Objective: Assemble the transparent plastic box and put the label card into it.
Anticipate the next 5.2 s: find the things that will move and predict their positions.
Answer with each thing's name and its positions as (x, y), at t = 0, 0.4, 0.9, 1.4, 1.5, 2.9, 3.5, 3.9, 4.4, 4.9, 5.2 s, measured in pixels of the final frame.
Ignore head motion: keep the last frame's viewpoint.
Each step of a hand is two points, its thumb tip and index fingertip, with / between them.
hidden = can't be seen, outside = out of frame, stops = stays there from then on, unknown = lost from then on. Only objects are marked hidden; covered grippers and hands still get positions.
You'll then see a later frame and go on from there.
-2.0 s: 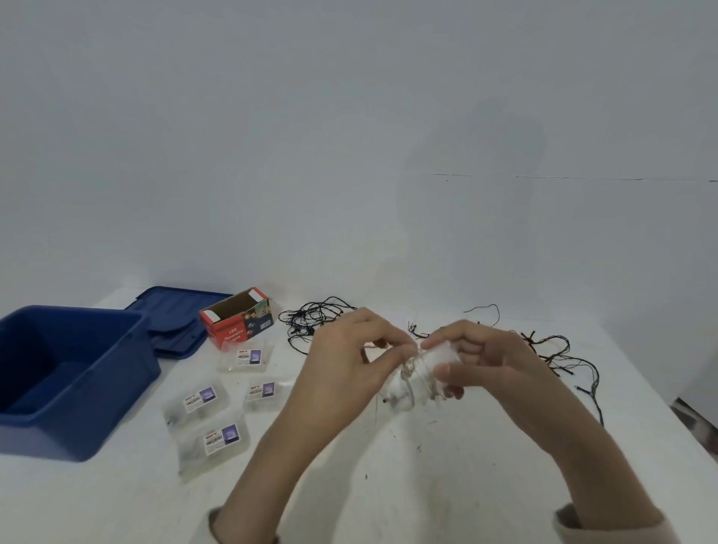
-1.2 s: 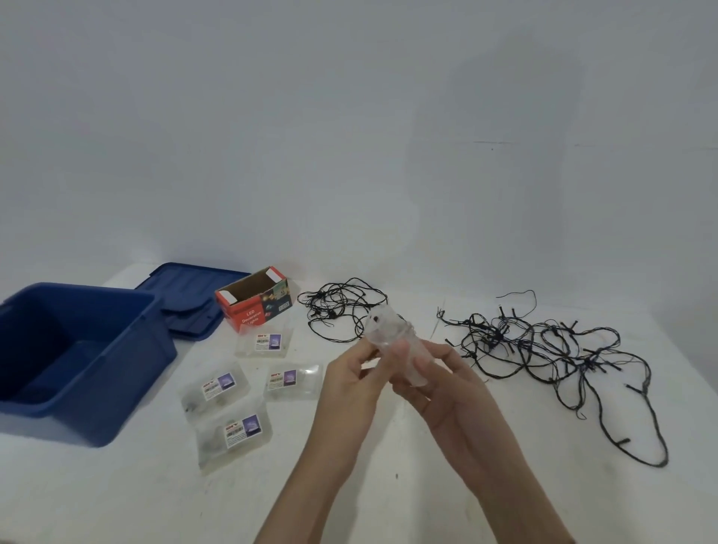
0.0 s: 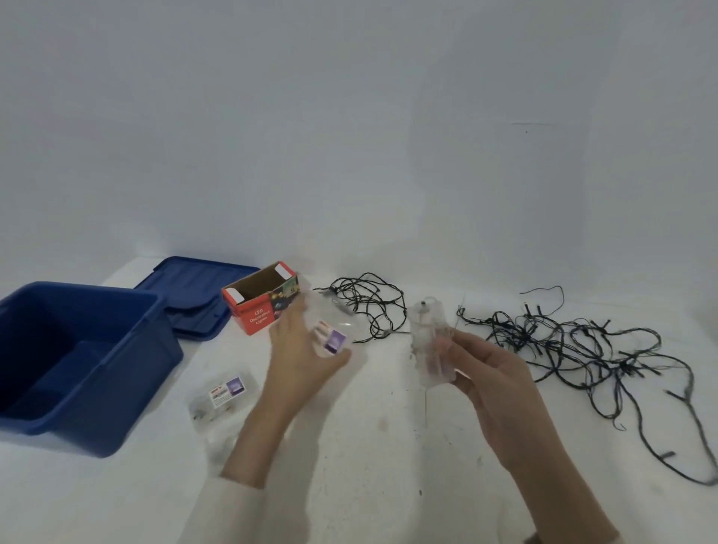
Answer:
clear battery pack wrapped with wire: (431, 342) (454, 325) (428, 322) (423, 326) (427, 327) (426, 327) (411, 328) (414, 329) (434, 340) hidden hidden
transparent plastic box with purple label: (325, 326) (409, 355) (430, 373) (422, 374) (424, 376) (439, 371) (423, 370) (427, 371) (448, 392) (433, 373) (450, 393)
left hand: (348, 346)/(305, 291) (434, 386)/(411, 288) (411, 309)/(406, 261) (415, 302)/(419, 284) (408, 311)/(417, 285) (402, 302)/(437, 307) (387, 300)/(408, 308) (393, 301)/(413, 309) (420, 321)/(436, 320) (395, 318)/(426, 319) (462, 416)/(442, 318)
right hand: (441, 339)/(424, 330) (454, 317)/(459, 304) (463, 354)/(459, 330) (467, 371)/(441, 331) (472, 374)/(468, 319) (481, 378)/(498, 340) (483, 381)/(465, 350) (489, 390)/(470, 341) (477, 378)/(483, 352) (420, 432)/(461, 325) (466, 436)/(468, 341)

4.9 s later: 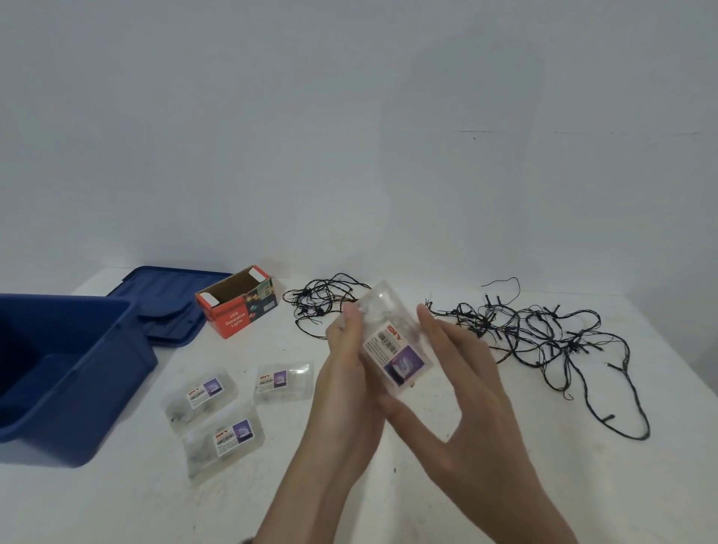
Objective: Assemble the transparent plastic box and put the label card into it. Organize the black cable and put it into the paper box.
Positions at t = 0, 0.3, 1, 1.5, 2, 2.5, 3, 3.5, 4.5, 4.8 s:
transparent plastic box with purple label: (389, 340) (405, 357) (396, 375) (284, 318) (271, 323) hidden hidden hidden hidden hidden
black knotted cable with frayed ends: (323, 301) (323, 301) (323, 301) (323, 301) (323, 301) (401, 227) outside hidden outside outside
left hand: (359, 300)/(389, 303) (419, 381)/(400, 297) (410, 399)/(406, 336) (288, 336)/(275, 305) (278, 331)/(256, 311) (362, 240)/(357, 221) (400, 90)/(420, 106) (537, 5)/(521, 37) (437, 76)/(441, 98) outside
right hand: (382, 393)/(414, 300) (425, 400)/(422, 316) (414, 404)/(392, 328) (371, 354)/(364, 315) (344, 336)/(335, 311) (362, 224)/(362, 226) (565, 7)/(559, 1) outside outside outside

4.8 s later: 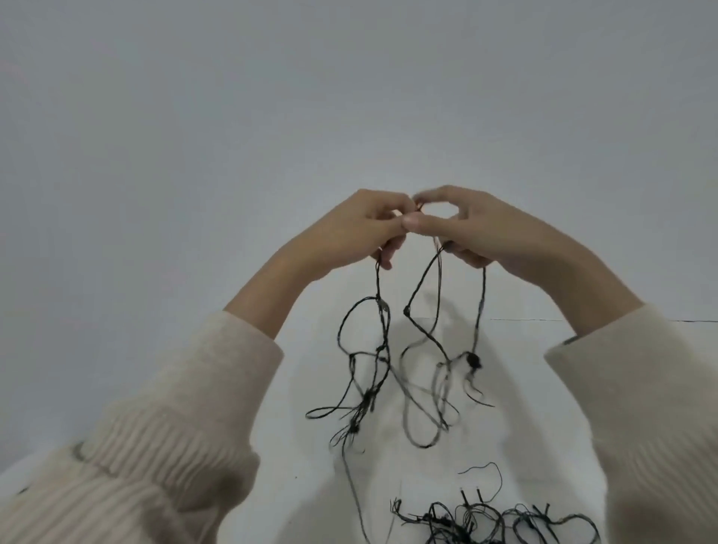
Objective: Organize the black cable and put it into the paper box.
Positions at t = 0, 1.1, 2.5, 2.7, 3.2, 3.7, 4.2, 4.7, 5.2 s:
black knotted cable with frayed ends: (409, 314) (380, 342) outside outside outside (394, 503) (425, 412) (420, 382) (420, 392)
left hand: (424, 212)/(422, 231) (393, 245)/(391, 271) (380, 504)/(378, 492) outside outside (377, 395)/(374, 403) (357, 359)/(364, 380) (419, 322)/(404, 340) (444, 317)/(431, 347)
right hand: (401, 220)/(403, 214) (405, 249)/(408, 274) (457, 359)/(442, 375) (454, 375)/(439, 392) (433, 382)/(421, 402) (418, 347)/(402, 362) (459, 322)/(442, 335) (444, 292)/(423, 305) (432, 282)/(407, 286)

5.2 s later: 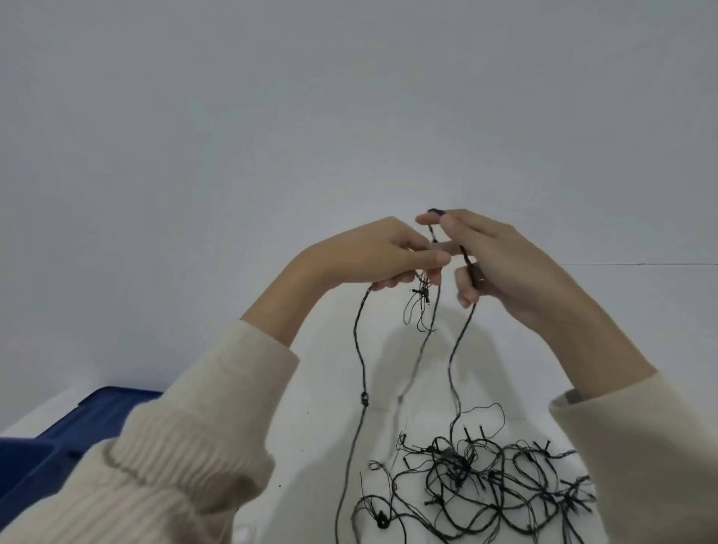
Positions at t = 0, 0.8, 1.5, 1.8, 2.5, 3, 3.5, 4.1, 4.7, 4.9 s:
black knotted cable with frayed ends: (426, 331) (427, 339) (429, 364) (421, 347) (446, 318) (407, 351) (430, 343) (452, 329) (415, 362) (404, 380)
left hand: (453, 251)/(439, 283) (377, 212)/(381, 213) (340, 287)/(349, 276) (431, 245)/(448, 250) (343, 294)/(341, 284) (417, 258)/(417, 282) (391, 326)/(383, 340) (358, 300)/(354, 316) (369, 259)/(363, 268) (340, 242)/(351, 247)
right hand: (442, 213)/(414, 218) (454, 228)/(450, 240) (507, 245)/(493, 266) (447, 230)/(435, 247) (526, 199)/(518, 210) (422, 236)/(411, 258) (485, 211)/(481, 228) (505, 220)/(493, 235) (473, 237)/(457, 253) (507, 225)/(486, 238)

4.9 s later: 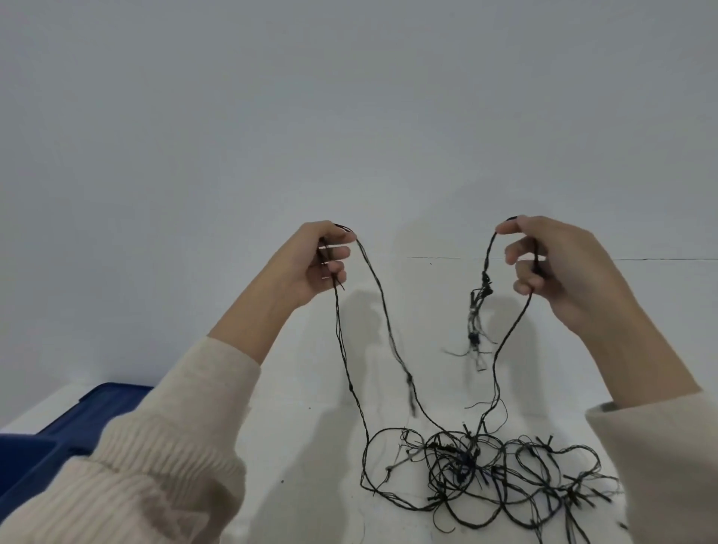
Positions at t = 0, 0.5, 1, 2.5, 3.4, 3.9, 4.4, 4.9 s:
black knotted cable with frayed ends: (409, 376) (390, 414) (393, 483) (481, 369) (515, 374) (462, 341) outside outside
left hand: (344, 237)/(356, 242) (382, 222)/(382, 228) (394, 309)/(404, 316) (352, 361)/(352, 377) (357, 329)/(344, 350) (314, 287)/(316, 308) (372, 518)/(363, 533) (398, 475)/(414, 472)
right hand: (514, 219)/(493, 232) (475, 287)/(465, 317) (431, 471)/(426, 476) (608, 287)/(599, 315) (603, 238)/(605, 269) (615, 249)/(615, 283) (460, 488)/(483, 537) outside

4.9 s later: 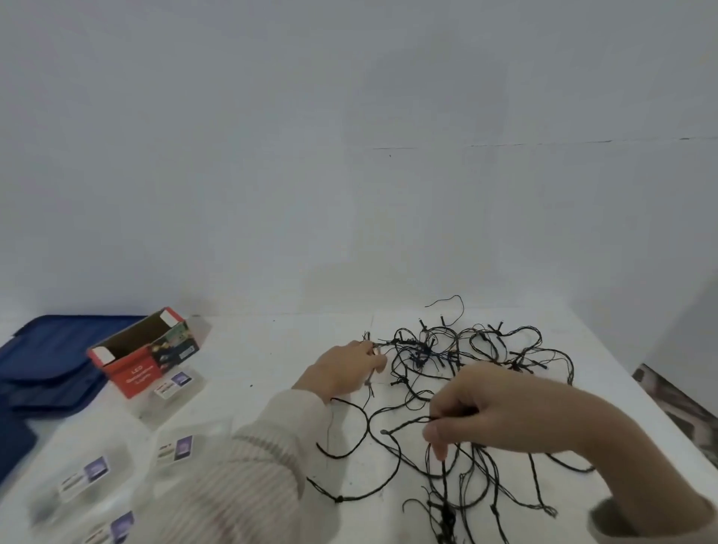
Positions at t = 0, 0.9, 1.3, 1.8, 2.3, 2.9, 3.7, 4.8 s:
black knotted cable with frayed ends: (404, 449) (416, 379) (391, 259) (360, 296) (386, 227) (388, 200) outside (331, 93)
left hand: (363, 368)/(378, 364) (343, 142)/(363, 129) (378, 144)/(387, 148) (380, 131)/(386, 145) (380, 107)/(391, 106) (362, 220)/(369, 240) outside outside
right hand: (411, 432)/(429, 464) (493, 105)/(462, 105) (467, 25)/outside (411, 212)/(396, 176) (391, 135)/(379, 140) (516, 37)/(509, 47) outside/(438, 15) outside

